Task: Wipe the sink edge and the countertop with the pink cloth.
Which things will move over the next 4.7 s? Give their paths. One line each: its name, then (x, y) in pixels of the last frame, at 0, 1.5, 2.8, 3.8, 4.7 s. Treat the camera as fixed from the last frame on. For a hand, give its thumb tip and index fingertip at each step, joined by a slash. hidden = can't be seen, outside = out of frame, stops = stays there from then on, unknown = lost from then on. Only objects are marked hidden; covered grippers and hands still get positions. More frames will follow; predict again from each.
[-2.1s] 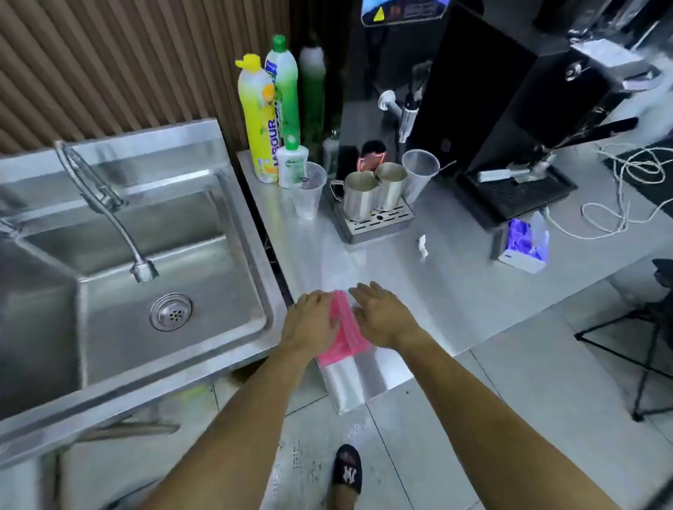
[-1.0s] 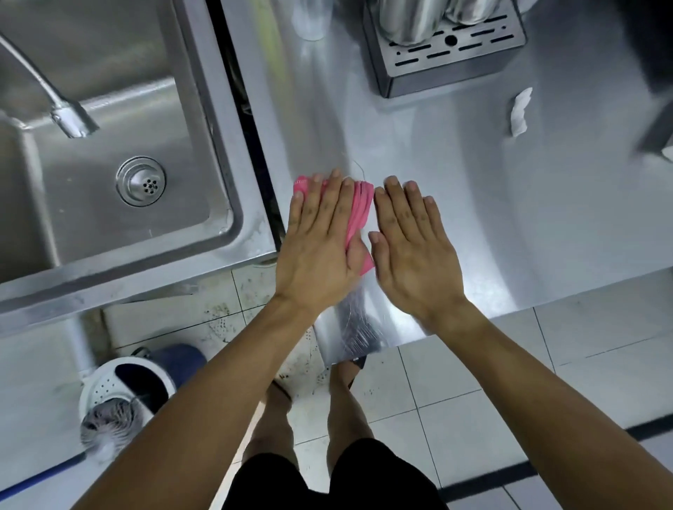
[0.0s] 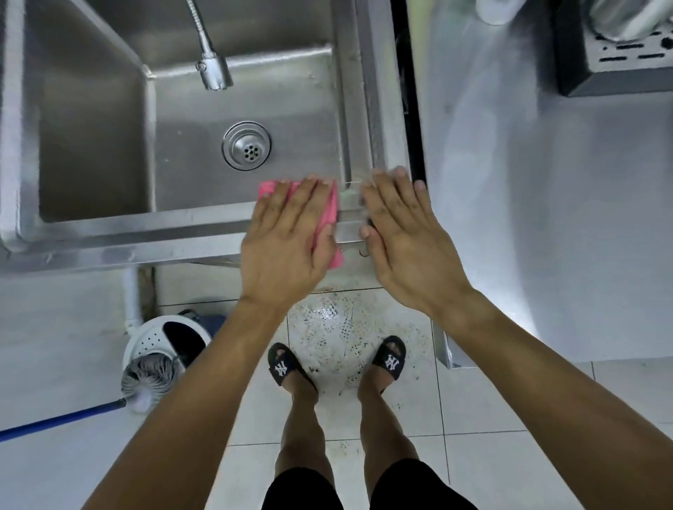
pink cloth: (301, 223) (143, 243) (83, 252) (3, 246) (10, 192)
left hand: (322, 218)/(315, 181) (157, 240)/(153, 203) (105, 252)/(94, 217) outside (8, 177)/(2, 142)
right hand: (370, 223)/(374, 179) (247, 243)/(243, 203) (131, 243)/(132, 216) (62, 260)/(65, 231) (64, 256)/(63, 222)

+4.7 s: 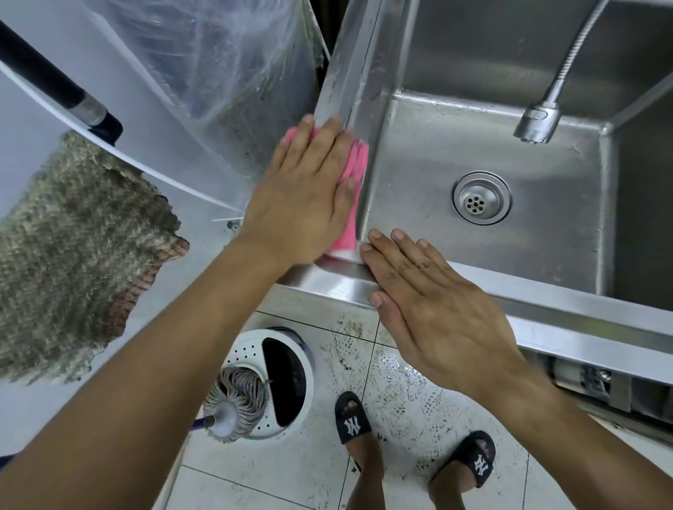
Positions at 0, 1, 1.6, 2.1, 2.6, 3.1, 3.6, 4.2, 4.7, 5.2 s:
pink cloth: (324, 189) (334, 155) (339, 131) (341, 100) (350, 87) (376, 31) (367, 0) outside outside outside
left hand: (348, 175)/(342, 132) (353, 147)/(353, 103) (360, 124)/(356, 81) (347, 173)/(330, 121) (342, 204)/(322, 159) (351, 176)/(332, 138) (361, 143)/(342, 108) (371, 108)/(359, 77) (376, 98)/(361, 59) (377, 93)/(361, 62)
right hand: (383, 292)/(377, 245) (369, 287)/(357, 244) (338, 277)/(328, 233) (435, 136)/(417, 122) (335, 107)/(330, 69) (348, 38)/(344, 3) outside (359, 19)/outside (366, 5)/outside outside

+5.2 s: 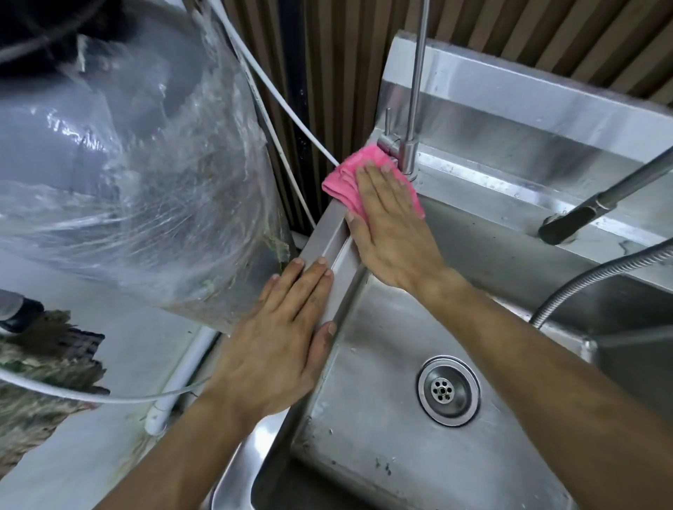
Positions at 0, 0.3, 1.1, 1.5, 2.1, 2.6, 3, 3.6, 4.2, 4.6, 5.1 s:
pink cloth: (370, 186) (373, 171) (373, 171) (374, 171) (368, 174) (453, 164) (478, 92) (466, 84) (415, 65) (428, 66) (514, 104)
left hand: (327, 321)/(323, 274) (343, 286)/(342, 238) (342, 283)/(345, 238) (342, 284)/(345, 238) (343, 286)/(344, 240) (349, 279)/(348, 243) (391, 214)/(388, 171) stops
right hand: (350, 209)/(363, 164) (346, 165)/(359, 133) (349, 179)/(354, 146) (346, 168)/(352, 136) (345, 178)/(347, 148) (460, 152)/(460, 124) (434, 114)/(451, 57) (429, 116)/(419, 64) (400, 85)/(391, 24) (401, 89)/(383, 39) (486, 121)/(510, 62)

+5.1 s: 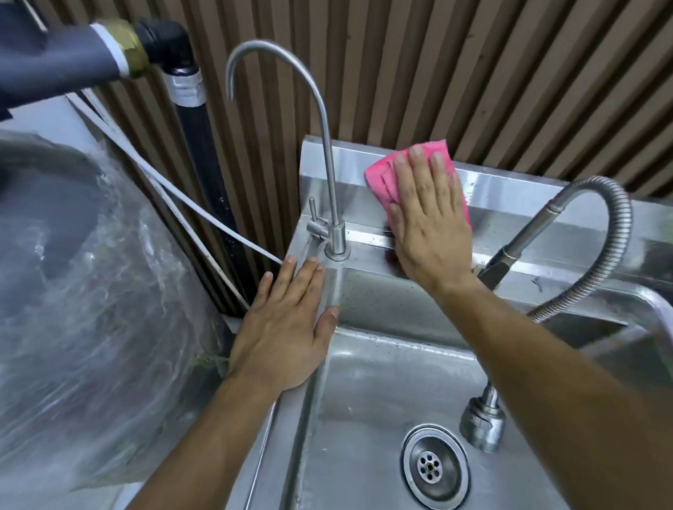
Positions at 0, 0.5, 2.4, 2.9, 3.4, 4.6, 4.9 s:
pink cloth: (416, 185) (463, 186) (368, 193) (349, 190) (331, 188) (385, 248) (387, 245)
right hand: (397, 200)/(404, 155) (456, 182)/(483, 153) (367, 245)/(337, 208) unknown

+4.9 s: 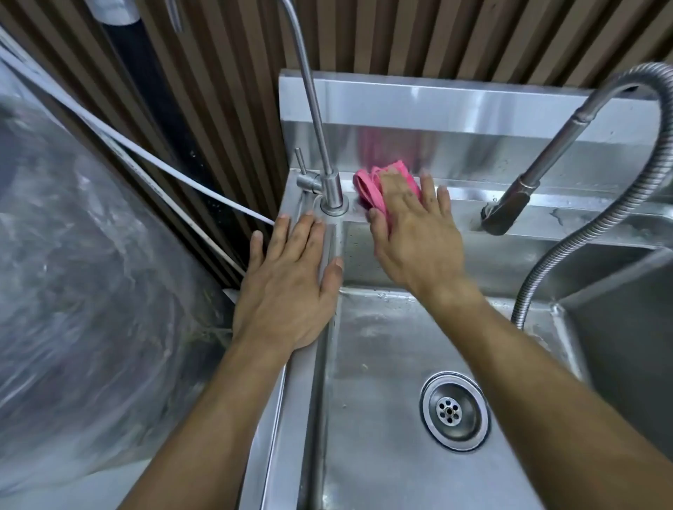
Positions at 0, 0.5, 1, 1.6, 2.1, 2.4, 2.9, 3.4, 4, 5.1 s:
pink cloth: (389, 191) (431, 204) (422, 204) (382, 200) (424, 212) (419, 198) (424, 208) (376, 202) (402, 201) (428, 204)
left hand: (336, 255)/(318, 213) (325, 258)/(318, 215) (329, 259)/(318, 217) (331, 258)/(319, 219) (330, 256)/(320, 215) (334, 245)/(323, 217) (335, 242)/(308, 197) (327, 242)/(304, 195) (337, 256)/(314, 211) (342, 249)/(322, 210)
right hand: (378, 208)/(387, 170) (404, 213)/(413, 182) (384, 207)/(392, 177) (344, 204)/(353, 172) (382, 204)/(406, 175) (402, 206)/(410, 173) (391, 208)/(409, 177) (362, 232)/(363, 185) (378, 232)/(382, 184) (399, 200)/(412, 176)

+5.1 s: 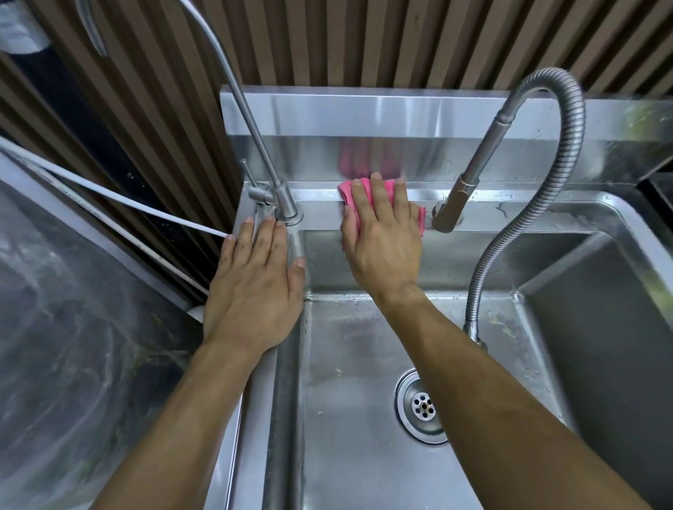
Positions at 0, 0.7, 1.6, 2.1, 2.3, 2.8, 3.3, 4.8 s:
pink cloth: (381, 207) (384, 203) (508, 108) (573, 117) (528, 112) (551, 118) (603, 112) (462, 163)
left hand: (296, 258)/(277, 220) (330, 258)/(322, 213) (379, 207)/(369, 150) (414, 137)/(417, 82) (415, 136)/(417, 81) (419, 135)/(415, 81) (417, 135)/(413, 83) (375, 210)/(374, 176)
right hand: (352, 206)/(363, 180) (375, 200)/(381, 171) (480, 134)/(516, 73) (543, 114)/(581, 75) (499, 129)/(520, 78) (534, 124)/(549, 85) (582, 107)/(635, 79) (512, 180)/(477, 162)

